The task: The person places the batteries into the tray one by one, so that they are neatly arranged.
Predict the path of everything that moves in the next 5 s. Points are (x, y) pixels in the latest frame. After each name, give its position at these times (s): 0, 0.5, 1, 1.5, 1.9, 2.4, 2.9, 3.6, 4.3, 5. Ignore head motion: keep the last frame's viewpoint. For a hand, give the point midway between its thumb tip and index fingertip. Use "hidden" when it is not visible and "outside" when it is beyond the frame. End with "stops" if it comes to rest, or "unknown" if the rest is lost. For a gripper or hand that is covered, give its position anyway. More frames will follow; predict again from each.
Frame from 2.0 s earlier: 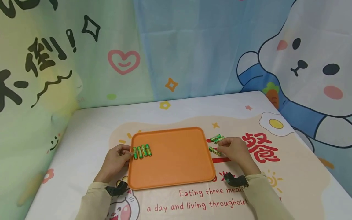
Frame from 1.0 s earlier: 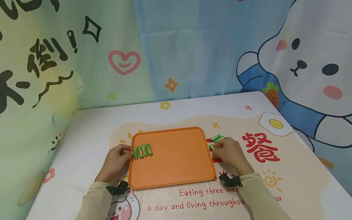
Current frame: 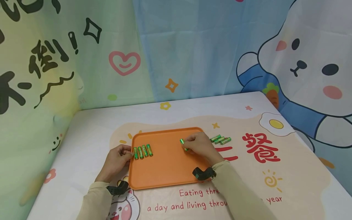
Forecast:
green battery: (184, 145) (168, 146) (159, 147) (155, 148) stops
green battery: (225, 141) (225, 141) (225, 141) (225, 141) (225, 141) (225, 141) (225, 141) (226, 141) (229, 152) (222, 156)
right hand: (187, 144) (172, 145) (164, 147) (160, 148) (158, 148) (158, 147) (173, 140) (225, 133) (229, 145) (224, 156)

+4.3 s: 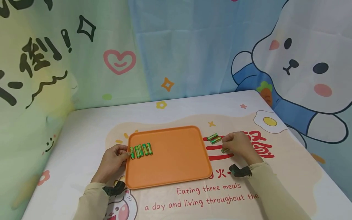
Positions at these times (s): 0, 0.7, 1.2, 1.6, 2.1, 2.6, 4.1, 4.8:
green battery: (225, 150) (218, 153) (210, 151) (199, 146) (183, 144) (172, 143) (156, 146) (152, 148)
right hand: (224, 143) (220, 154) (212, 149) (201, 144) (186, 141) (176, 141) (160, 144) (159, 144)

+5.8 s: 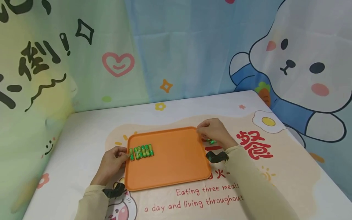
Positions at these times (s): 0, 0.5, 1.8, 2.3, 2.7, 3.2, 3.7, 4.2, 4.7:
green battery: (213, 142) (215, 141) (210, 149) (205, 147) (192, 144) (178, 144) (170, 146) (163, 147) (159, 148)
right hand: (200, 130) (219, 136) (213, 150) (205, 144) (195, 141) (180, 140) (172, 142) (165, 142) (162, 144)

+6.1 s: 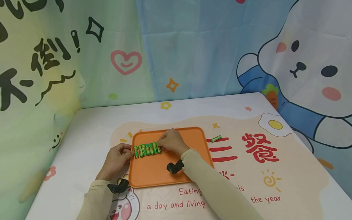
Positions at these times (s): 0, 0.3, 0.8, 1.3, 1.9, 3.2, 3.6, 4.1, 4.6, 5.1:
green battery: (216, 139) (216, 139) (216, 139) (215, 139) (216, 143) (211, 142) (200, 139) (190, 139) (182, 141) (174, 142)
right hand: (163, 143) (166, 142) (192, 132) (215, 131) (217, 139) (212, 140) (202, 136) (192, 137) (184, 138) (178, 140)

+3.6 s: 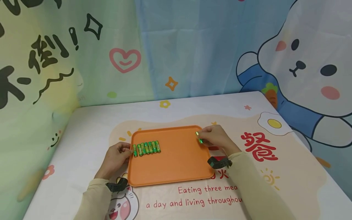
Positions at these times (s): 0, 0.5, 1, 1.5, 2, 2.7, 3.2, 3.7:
green battery: (199, 138) (189, 138) (181, 140) (174, 141) (169, 142) (165, 144) (163, 146) (160, 148)
right hand: (201, 135) (191, 135) (184, 137) (178, 139) (172, 140) (169, 141) (167, 144) (165, 145)

